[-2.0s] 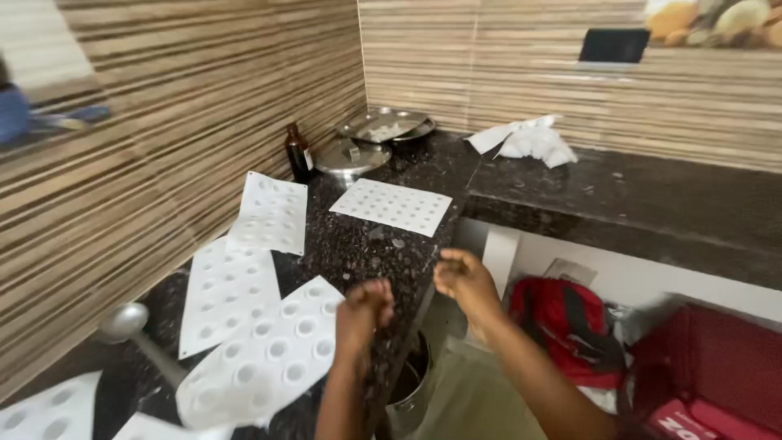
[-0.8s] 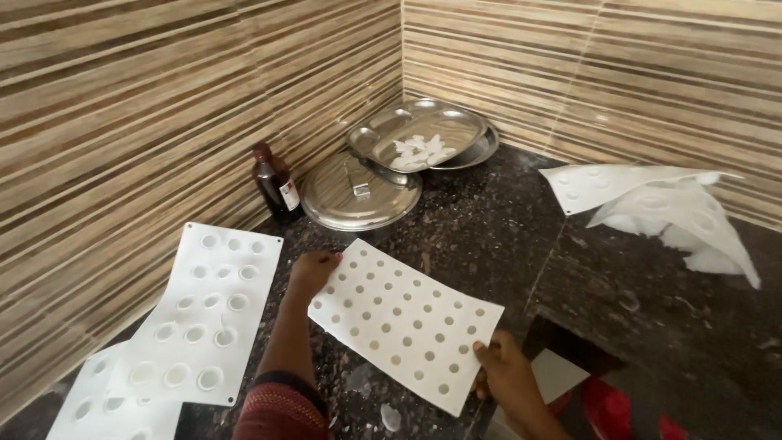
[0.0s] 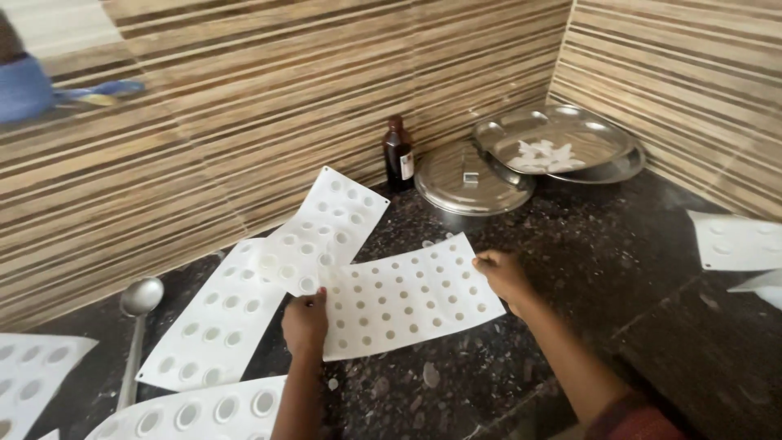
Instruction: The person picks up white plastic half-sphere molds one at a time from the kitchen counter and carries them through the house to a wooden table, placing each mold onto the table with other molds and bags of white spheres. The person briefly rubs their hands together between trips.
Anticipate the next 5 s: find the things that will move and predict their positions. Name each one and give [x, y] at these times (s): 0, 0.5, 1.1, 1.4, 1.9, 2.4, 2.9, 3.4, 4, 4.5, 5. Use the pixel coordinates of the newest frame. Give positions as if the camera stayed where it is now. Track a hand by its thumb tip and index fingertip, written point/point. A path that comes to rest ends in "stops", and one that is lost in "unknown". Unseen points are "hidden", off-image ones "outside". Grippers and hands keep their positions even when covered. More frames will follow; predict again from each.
white mold with many small cavities: [409, 297] [404, 297] [386, 302] [273, 372] outside hidden hidden hidden hidden hidden hidden
left hand: [324, 290]/[317, 301] [318, 297]/[318, 300] [292, 307]/[294, 307] [148, 398]/[159, 391] outside unknown
right hand: [474, 261]/[472, 264] [468, 257]/[471, 264] [454, 250]/[451, 256] [368, 269]/[367, 278] outside unknown

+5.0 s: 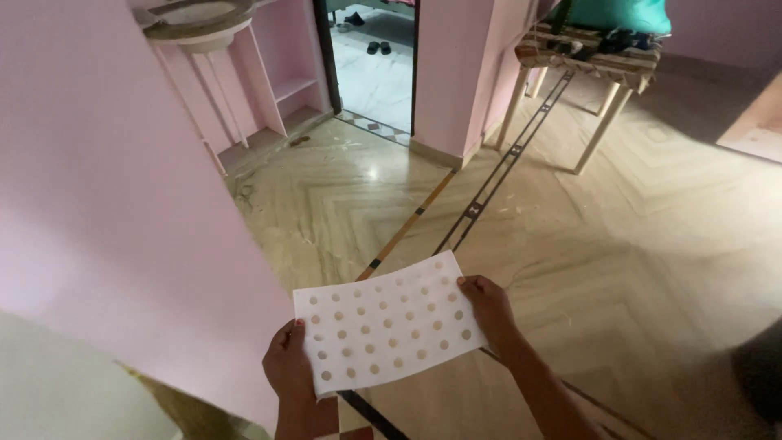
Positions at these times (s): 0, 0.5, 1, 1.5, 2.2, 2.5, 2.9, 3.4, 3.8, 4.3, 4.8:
white mold with many small cavities: [389, 324] [380, 170] [335, 107] [246, 102] [103, 99] [27, 125] outside outside outside outside outside
left hand: [299, 324]/[301, 324] [318, 197]/[316, 200] [284, 155]/[284, 159] [205, 151]/[205, 157] [71, 148]/[72, 156] [3, 176]/[4, 185] outside outside outside outside outside
right hand: [461, 280]/[456, 290] [428, 171]/[427, 181] [361, 107]/[362, 117] [263, 99]/[264, 107] [106, 89]/[110, 98] [18, 110]/[25, 121] outside outside outside outside outside

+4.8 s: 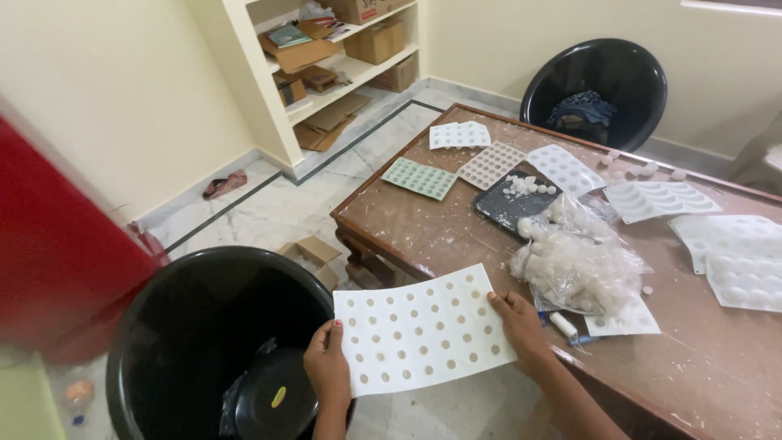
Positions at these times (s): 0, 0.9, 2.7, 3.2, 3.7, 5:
white mold with many small cavities: [420, 332] [460, 204] [482, 216] hidden hidden hidden
left hand: [336, 325]/[340, 325] [426, 209]/[425, 213] unknown
right hand: [491, 296]/[486, 306] [510, 233]/[506, 240] [604, 346]/[617, 345] outside unknown

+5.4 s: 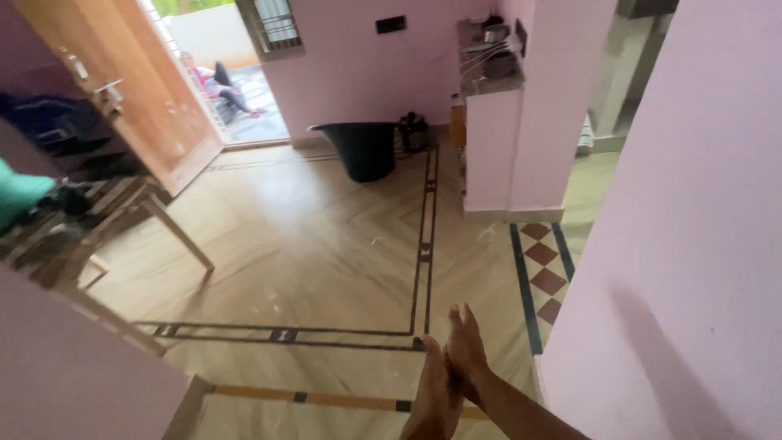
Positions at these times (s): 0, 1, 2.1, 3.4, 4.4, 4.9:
left hand: [423, 336]/[462, 338] [545, 135]/[561, 159] [774, 33]/outside outside outside outside
right hand: [456, 306]/[463, 308] [565, 132]/[569, 147] outside outside outside outside

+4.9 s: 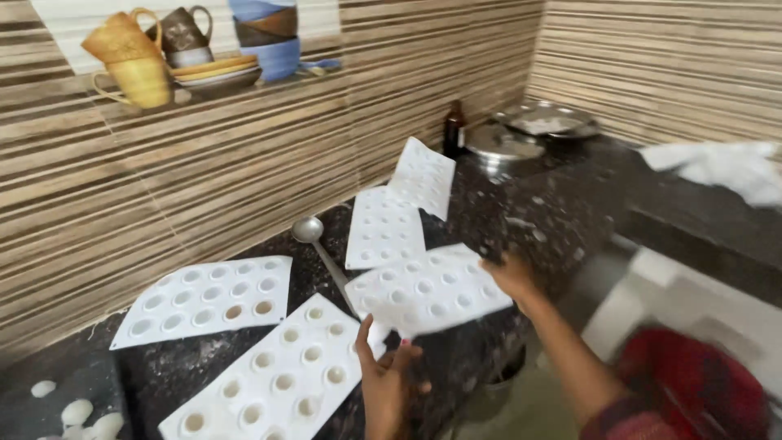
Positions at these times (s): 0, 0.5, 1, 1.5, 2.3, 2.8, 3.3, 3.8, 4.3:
white mold with large empty cavities: [428, 291] [492, 248] [456, 245] [456, 245] [456, 245] [456, 245] hidden hidden hidden
white mold with large filled cavities: [271, 379] [271, 379] [288, 382] [291, 387] [291, 389] [288, 406] [268, 435] outside outside
left hand: [405, 342]/[372, 324] [435, 351]/[436, 353] [203, 439]/[199, 437] outside outside outside outside outside unknown
right hand: [481, 267]/[503, 258] [512, 218]/[515, 214] [337, 299]/[335, 294] [337, 315]/[340, 322] [330, 306]/[328, 316] [311, 311]/[310, 322] [290, 326]/[290, 338] [236, 377]/[237, 385] outside

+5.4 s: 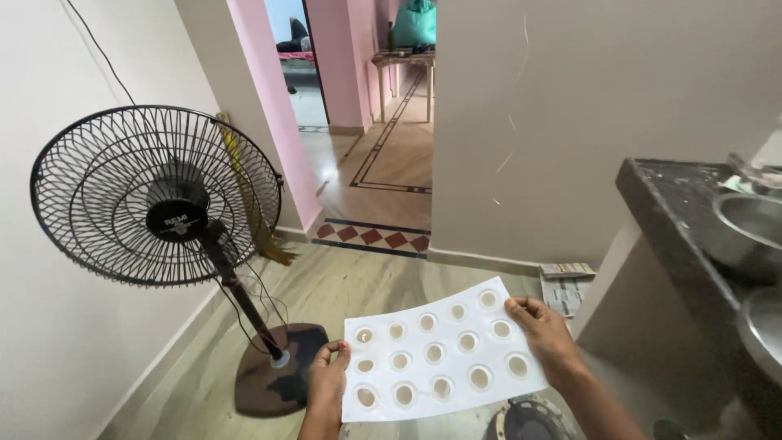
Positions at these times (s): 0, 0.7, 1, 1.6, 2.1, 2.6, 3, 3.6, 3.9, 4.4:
white mold with large filled cavities: [436, 353] [396, 218] [388, 181] [353, 147] [336, 124] [323, 100] [303, 92] [243, 91] [210, 100] [157, 113]
left hand: [346, 342]/[347, 343] [338, 223]/[338, 226] [336, 195]/[337, 198] [313, 162]/[314, 165] [303, 135]/[304, 138] [295, 110]/[295, 113] [278, 103]/[279, 107] [224, 104]/[225, 108] [192, 114]/[193, 118] [145, 131]/[146, 135]
right hand: [509, 300]/[502, 306] [438, 175]/[434, 183] [420, 140]/[418, 148] [375, 114]/[374, 121] [354, 97]/[354, 104] [337, 77]/[338, 82] [315, 69]/[316, 74] [245, 70]/[245, 75] [208, 77]/[209, 82] [149, 90]/[150, 95]

